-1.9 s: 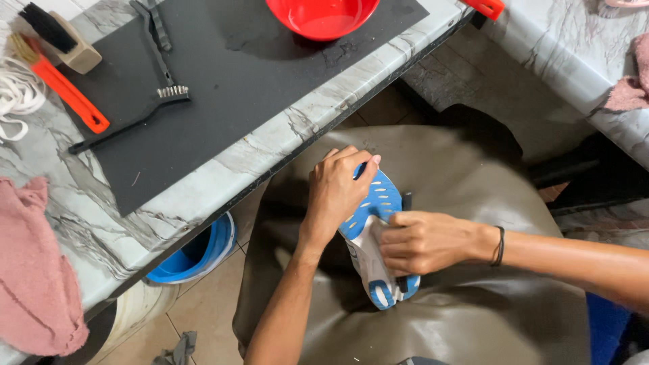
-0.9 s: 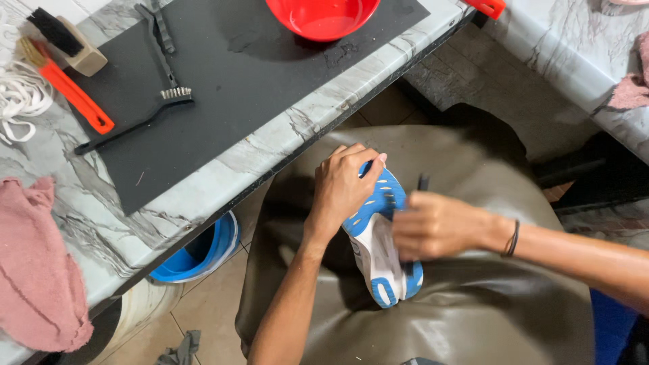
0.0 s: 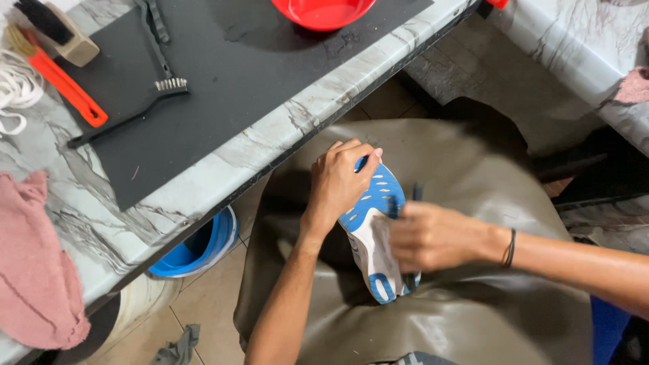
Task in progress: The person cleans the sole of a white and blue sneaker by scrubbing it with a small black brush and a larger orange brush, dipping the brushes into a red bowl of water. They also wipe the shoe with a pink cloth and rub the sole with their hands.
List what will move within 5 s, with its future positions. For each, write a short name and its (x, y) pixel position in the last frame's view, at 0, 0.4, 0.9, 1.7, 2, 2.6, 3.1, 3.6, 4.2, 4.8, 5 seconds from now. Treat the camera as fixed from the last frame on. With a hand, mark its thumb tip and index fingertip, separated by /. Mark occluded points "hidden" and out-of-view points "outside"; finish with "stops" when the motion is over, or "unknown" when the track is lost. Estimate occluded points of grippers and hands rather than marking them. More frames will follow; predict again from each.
small black brush: (414, 233) (424, 193) (429, 187) (403, 202) (395, 189) (397, 206) (397, 215) (402, 207) (423, 269) (403, 254) (399, 253)
left hand: (379, 154)/(374, 164) (381, 155)/(375, 164) (382, 157)/(374, 165) (384, 157)/(378, 167) (380, 158)/(380, 168) (372, 139)/(387, 159) (368, 142)/(383, 160) (359, 141)/(373, 161) (357, 146)/(365, 162) (352, 145)/(368, 164) (348, 145)/(369, 164)
right hand: (391, 253)/(407, 245) (390, 234)/(410, 228) (393, 218)/(409, 214) (379, 218)/(389, 208) (371, 208)/(378, 202) (375, 229)/(391, 220) (375, 235)/(382, 225) (377, 214)/(395, 212) (430, 288)/(418, 262) (406, 267)/(395, 248) (403, 266)/(396, 254)

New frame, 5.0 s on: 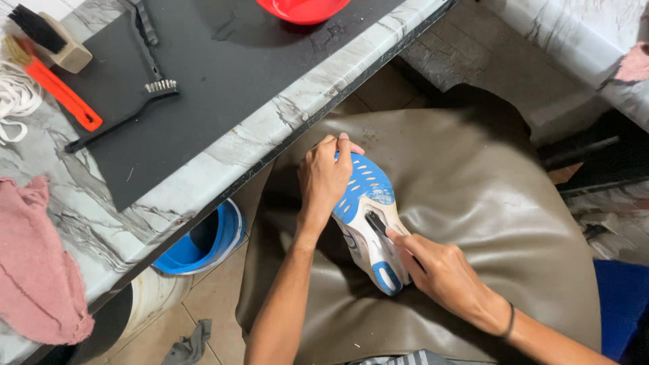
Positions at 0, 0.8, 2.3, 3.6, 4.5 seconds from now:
small black brush: (398, 241) (391, 225) (381, 233) (436, 248) (422, 189)
left hand: (339, 135)/(363, 153) (340, 135)/(364, 153) (335, 137)/(360, 154) (346, 130)/(365, 152) (366, 138)/(367, 151)
right hand: (402, 254)/(394, 243) (390, 238)/(382, 217) (397, 252)/(385, 232) (442, 259)/(431, 238) (393, 197)/(419, 200)

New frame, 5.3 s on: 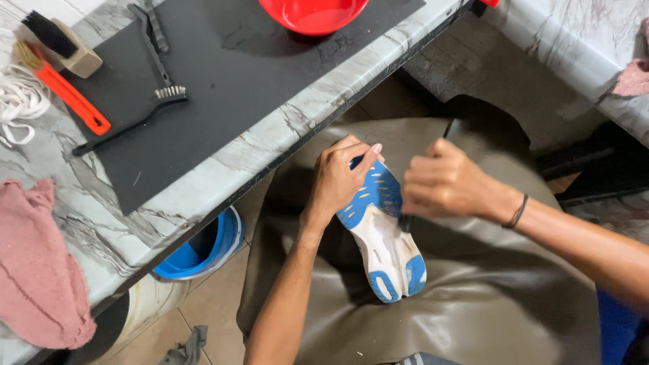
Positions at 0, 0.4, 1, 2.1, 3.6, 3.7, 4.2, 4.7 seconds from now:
small black brush: (426, 177) (416, 215) (425, 178) (412, 228) (403, 165) (401, 179) (386, 199) (408, 216)
left hand: (379, 145)/(377, 158) (378, 146)/(376, 159) (376, 146)/(374, 159) (379, 145)/(376, 159) (360, 132)/(385, 155) (359, 132)/(384, 156) (356, 135)/(375, 158) (362, 133)/(381, 154)
right hand: (396, 199)/(422, 200) (392, 222)/(415, 219) (390, 219)/(412, 214) (388, 241)/(402, 234) (371, 184)/(395, 188) (365, 204)/(386, 205) (360, 211)/(383, 213) (386, 236)/(405, 227)

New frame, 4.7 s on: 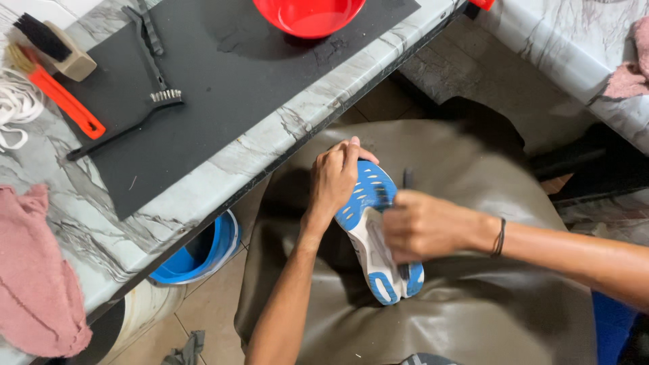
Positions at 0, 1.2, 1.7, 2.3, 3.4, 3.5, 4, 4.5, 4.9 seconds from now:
white and blue sneaker: (373, 229) (373, 230) (375, 230) (376, 231) (381, 230) (381, 229) (386, 237) (380, 225) (379, 225)
small black brush: (406, 221) (388, 227) (389, 225) (394, 217) outside stops
crumpled pink cloth: (630, 73) (630, 73) (630, 73) (630, 73) (630, 73) (630, 73) (402, 191) (436, 242) (392, 251)
left hand: (359, 139)/(378, 159) (362, 140)/(380, 161) (360, 138)/(382, 161) (360, 139)/(382, 162) (355, 140)/(378, 161) (356, 139)/(380, 162) (354, 135)/(371, 115) (346, 136)/(373, 136) (353, 136)/(376, 138)
right hand: (384, 240)/(403, 231) (373, 239)/(384, 228) (372, 242)/(386, 235) (378, 254)/(392, 248) outside (591, 19)/outside (411, 213)/(390, 202) (432, 253)/(416, 220) (402, 273)/(387, 240)

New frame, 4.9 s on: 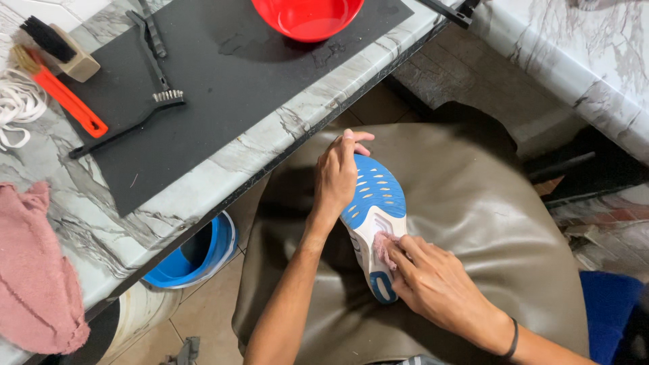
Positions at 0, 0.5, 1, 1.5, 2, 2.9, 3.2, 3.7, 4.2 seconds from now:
crumpled pink cloth: (387, 249) (388, 252) (393, 252) (408, 201) (437, 264) (412, 239) (428, 222) (427, 295) (415, 259)
right hand: (398, 272)/(383, 240) (399, 273)/(392, 258) (402, 268)/(387, 249) (390, 235)/(391, 231) (404, 302)/(405, 297) (413, 245)/(398, 229) (433, 224)/(417, 203) (421, 291)/(419, 293) (422, 265)/(407, 239)

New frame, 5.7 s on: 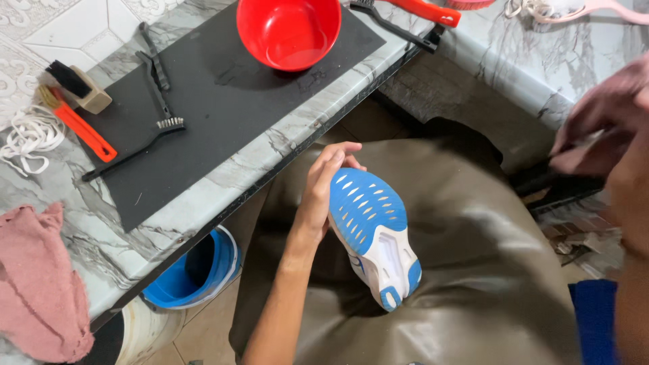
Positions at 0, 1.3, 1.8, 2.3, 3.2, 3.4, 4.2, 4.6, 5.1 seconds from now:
white and blue sneaker: (375, 235) (347, 236) (350, 240) (349, 242) (349, 242) (347, 243) (336, 237) (347, 228) (352, 231)
large orange brush: (422, 9) outside outside outside (306, 35) (300, 9) (403, 158) (393, 196) (390, 193)
crumpled pink cloth: (600, 130) hidden hidden hidden (560, 29) stops
left hand: (339, 152)/(360, 150) (332, 158)/(345, 163) (333, 160)/(346, 164) (331, 161)/(345, 165) (331, 162)/(345, 168) (331, 169)/(347, 175) (324, 196)/(331, 193) (337, 187)/(345, 190) (339, 185)/(349, 192)
right hand: (611, 95)/(596, 116) outside outside outside (340, 40)/(338, 32) (339, 17)/(335, 1) (430, 142)/(428, 153) (398, 173)/(411, 187) (393, 174)/(405, 188)

